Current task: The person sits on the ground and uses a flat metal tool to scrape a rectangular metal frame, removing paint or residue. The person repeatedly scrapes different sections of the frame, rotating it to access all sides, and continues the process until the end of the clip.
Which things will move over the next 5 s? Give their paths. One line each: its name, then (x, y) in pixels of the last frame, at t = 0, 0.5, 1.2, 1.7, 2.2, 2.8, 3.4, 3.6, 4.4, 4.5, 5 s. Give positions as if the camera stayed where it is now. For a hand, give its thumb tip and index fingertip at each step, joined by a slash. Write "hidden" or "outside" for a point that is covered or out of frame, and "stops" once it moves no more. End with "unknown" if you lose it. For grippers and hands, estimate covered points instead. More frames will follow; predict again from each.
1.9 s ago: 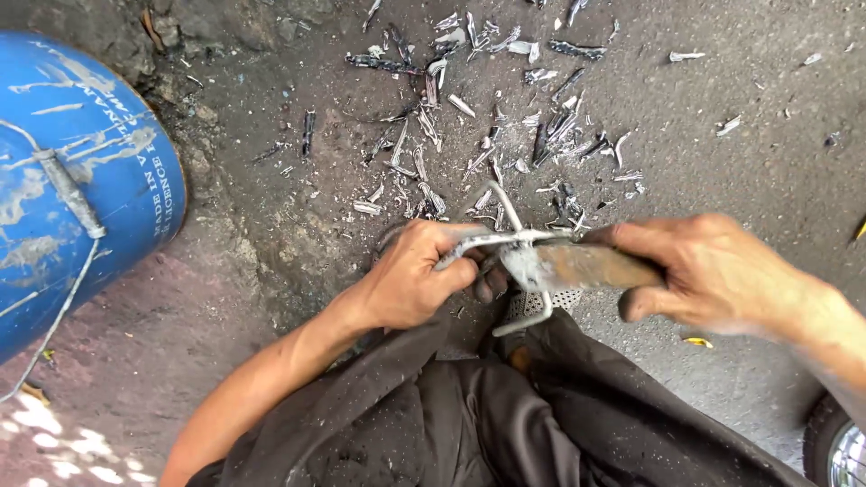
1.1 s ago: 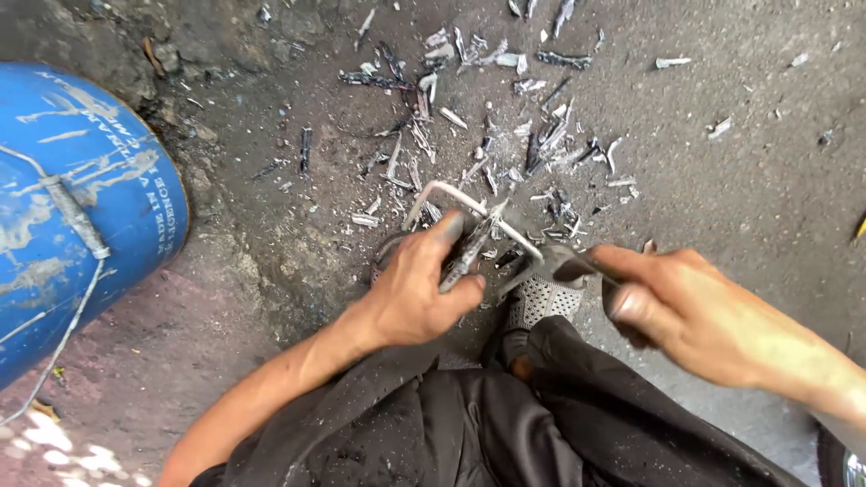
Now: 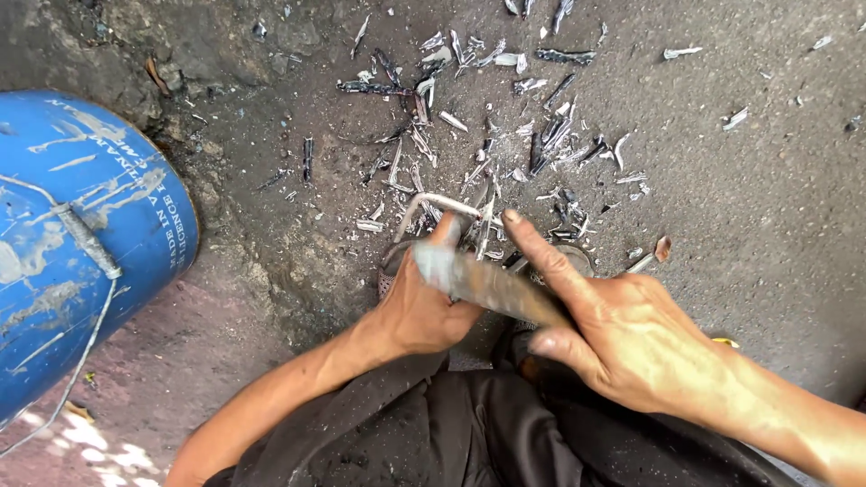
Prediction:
metal mixing paddle with pronged frame and long shaft: (483, 230) (489, 250) (491, 231) (485, 233) (463, 224) (472, 210) (465, 211) (462, 210) (470, 216) (471, 216) (458, 219)
flat rusty metal scraper blade: (497, 288) (573, 210) (498, 248) (513, 300) (624, 204) (542, 269) (510, 240) (511, 239) (509, 236) stops
left hand: (478, 277)/(478, 223) (484, 292)/(480, 248) (491, 294)/(507, 265) (485, 290)/(467, 235) (469, 247)/(469, 216) (459, 243)/(463, 195) (481, 231)/(461, 216) (475, 222)/(454, 218) (498, 247)/(473, 195) (502, 249)/(474, 194) (496, 257)/(464, 219)
right hand: (531, 342)/(524, 215) (602, 236)/(573, 169) (523, 299)/(514, 199) (550, 345)/(537, 213) (666, 243)/(609, 203) (543, 299)/(558, 246) (507, 267)/(545, 235) (502, 259)/(549, 236) (508, 279)/(527, 241) (506, 284)/(521, 239) (520, 280)/(504, 226)

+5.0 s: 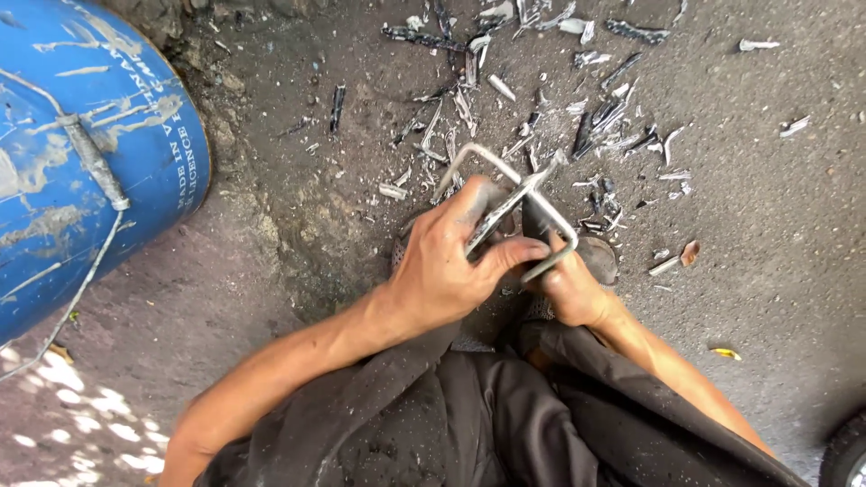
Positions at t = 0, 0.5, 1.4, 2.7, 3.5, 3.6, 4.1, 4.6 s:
metal mixing paddle with pronged frame and long shaft: (505, 207) (510, 211) (505, 217) (494, 232) (483, 243) (481, 243) (448, 173) (356, 217)
flat rusty metal scraper blade: (536, 223) (541, 223) (662, 252) (627, 273) (579, 246) (574, 253) (694, 151) (542, 117)
left hand: (543, 256)/(509, 207) (548, 253)/(508, 209) (514, 243)/(507, 214) (524, 324)/(504, 247) (535, 312)/(512, 243) (529, 298)/(494, 243) (414, 189)/(440, 197) (269, 167)/(317, 190)
right hand: (550, 276)/(535, 213) (539, 277)/(534, 235) (636, 297)/(627, 256) (651, 338)/(607, 250) (607, 298)/(598, 201) (588, 301)/(589, 203) (649, 192)/(626, 177) (528, 171)/(493, 167)

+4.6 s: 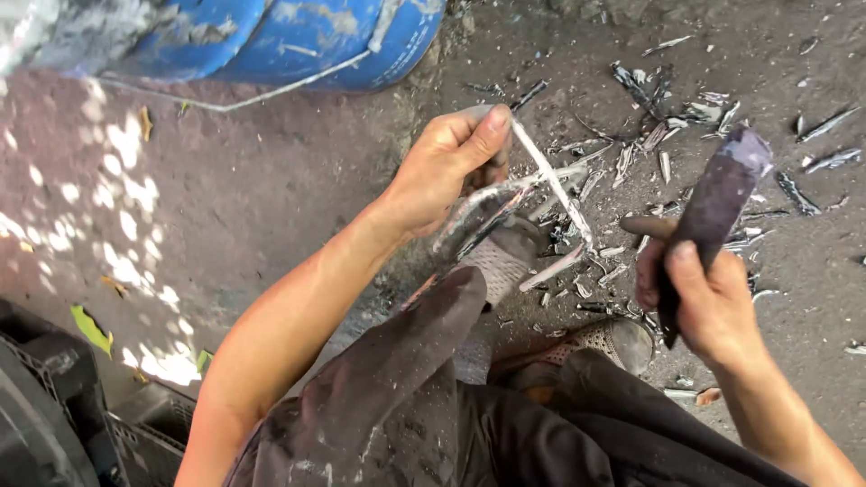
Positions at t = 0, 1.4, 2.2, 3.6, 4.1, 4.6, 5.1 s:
metal mixing paddle with pronged frame and long shaft: (521, 193) (630, 225) (625, 267) (636, 247) (631, 232) (624, 233) (620, 229)
flat rusty metal scraper blade: (712, 214) (637, 318) (645, 294) (588, 299) (629, 276) (575, 296) (629, 277)
left hand: (496, 112)/(501, 154) (561, 267)/(567, 273) (555, 311)/(579, 270) (554, 288)/(543, 301) (563, 283)/(568, 273) (546, 282)/(555, 281) (545, 286)/(560, 266)
right hand: (676, 246)/(631, 228) (621, 347)/(667, 302) (624, 325)/(682, 322) (582, 331)/(644, 332) (601, 293)/(675, 298) (574, 330)/(624, 294) (597, 298)/(673, 297)

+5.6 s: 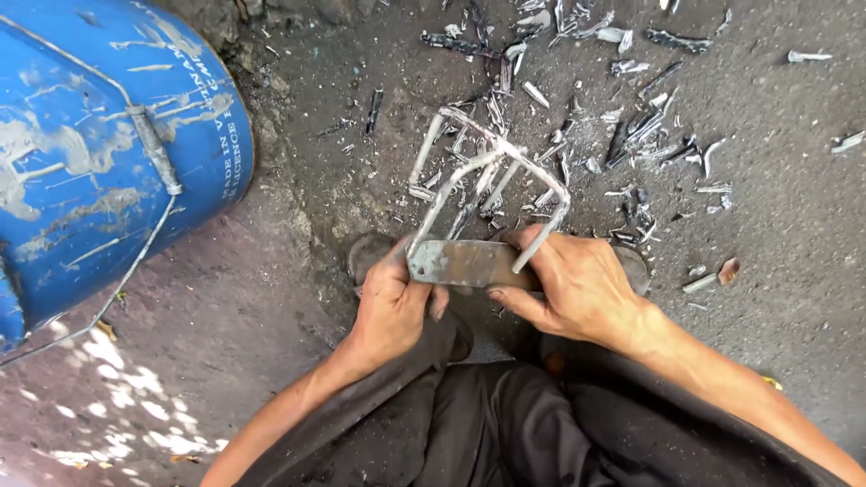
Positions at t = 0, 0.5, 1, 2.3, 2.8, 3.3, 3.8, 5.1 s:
metal mixing paddle with pronged frame and long shaft: (484, 183) (475, 192) (468, 175) (480, 160) (461, 177) (449, 156) (471, 170) (499, 130)
flat rusty metal scraper blade: (474, 264) (508, 206) (520, 217) (481, 215) (511, 179) (469, 218) (522, 169) (475, 231)
left hand: (432, 259)/(447, 246) (440, 261)/(455, 263) (434, 244)/(452, 255) (426, 231)/(434, 237) (420, 233)/(434, 248) (410, 223)/(424, 232) (425, 229)/(432, 249) (424, 233)/(441, 241)
right hand: (496, 298)/(518, 247) (519, 240)/(568, 228) (525, 257)/(583, 235) (495, 247)/(522, 214) (509, 215)/(552, 202) (471, 250)/(519, 240) (523, 209)/(579, 202) (486, 260)/(517, 244)

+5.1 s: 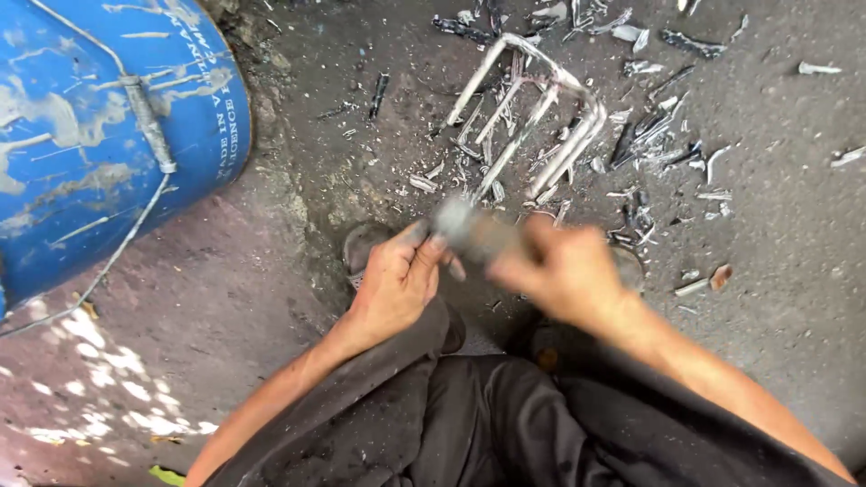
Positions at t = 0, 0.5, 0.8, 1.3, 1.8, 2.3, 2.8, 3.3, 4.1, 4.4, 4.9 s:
metal mixing paddle with pronged frame and long shaft: (522, 135) (523, 148) (510, 140) (520, 141) (527, 143) (527, 137) (525, 134) (533, 152) (522, 145) (511, 145) (524, 151)
flat rusty metal scraper blade: (487, 235) (473, 257) (485, 228) (520, 192) (498, 230) (484, 237) (530, 175) (471, 264) (471, 266) (519, 193) (470, 254)
left hand: (439, 236)/(454, 244) (435, 242)/(449, 234) (439, 244)/(453, 243) (446, 255)/(455, 262) (445, 248)/(454, 258) (437, 238)/(441, 241) (439, 233)/(438, 254) (440, 230)/(440, 259) (436, 225)/(434, 254) stops
right hand: (498, 266)/(529, 251) (480, 285)/(519, 262) (490, 256)/(526, 248) (518, 226)/(522, 198) (505, 266)/(544, 241) (500, 270)/(521, 251) (535, 216)/(558, 223) (480, 294)/(512, 267) (479, 296)/(510, 273) (523, 225)/(532, 237) (484, 291)/(501, 268)

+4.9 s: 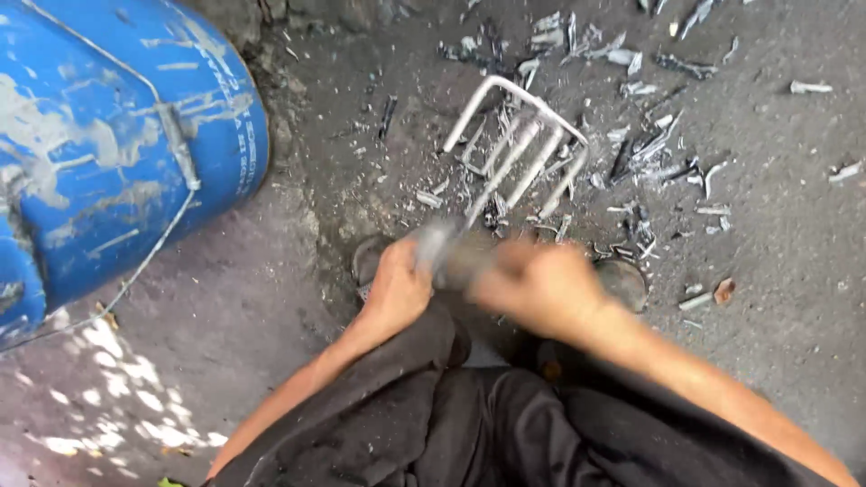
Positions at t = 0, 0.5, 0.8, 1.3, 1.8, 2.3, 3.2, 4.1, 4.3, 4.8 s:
metal mixing paddle with pronged frame and long shaft: (514, 156) (507, 157) (456, 106) (337, 62) (410, 115) (436, 136) (448, 136) (418, 118) (422, 123) (414, 121)
flat rusty metal scraper blade: (467, 257) (461, 260) (546, 207) (591, 154) (553, 172) (422, 268) (460, 176) (415, 245) (407, 290) (406, 242)
left hand: (434, 233)/(428, 260) (427, 240)/(429, 263) (391, 209)/(400, 217) (323, 99)/(365, 103) (375, 176)/(425, 168) (380, 298)/(385, 335) (384, 306)/(382, 346) (373, 298)/(380, 341) (375, 305)/(383, 342) (370, 299)/(393, 324)
right hand: (482, 291)/(498, 269) (475, 283)/(511, 257) (551, 236)/(566, 230) (605, 188)/(577, 202) (563, 210)/(548, 214) (449, 277)/(467, 250) (453, 238)/(474, 232) (443, 283)/(461, 250) (441, 272)/(412, 250) (450, 202)/(471, 210)

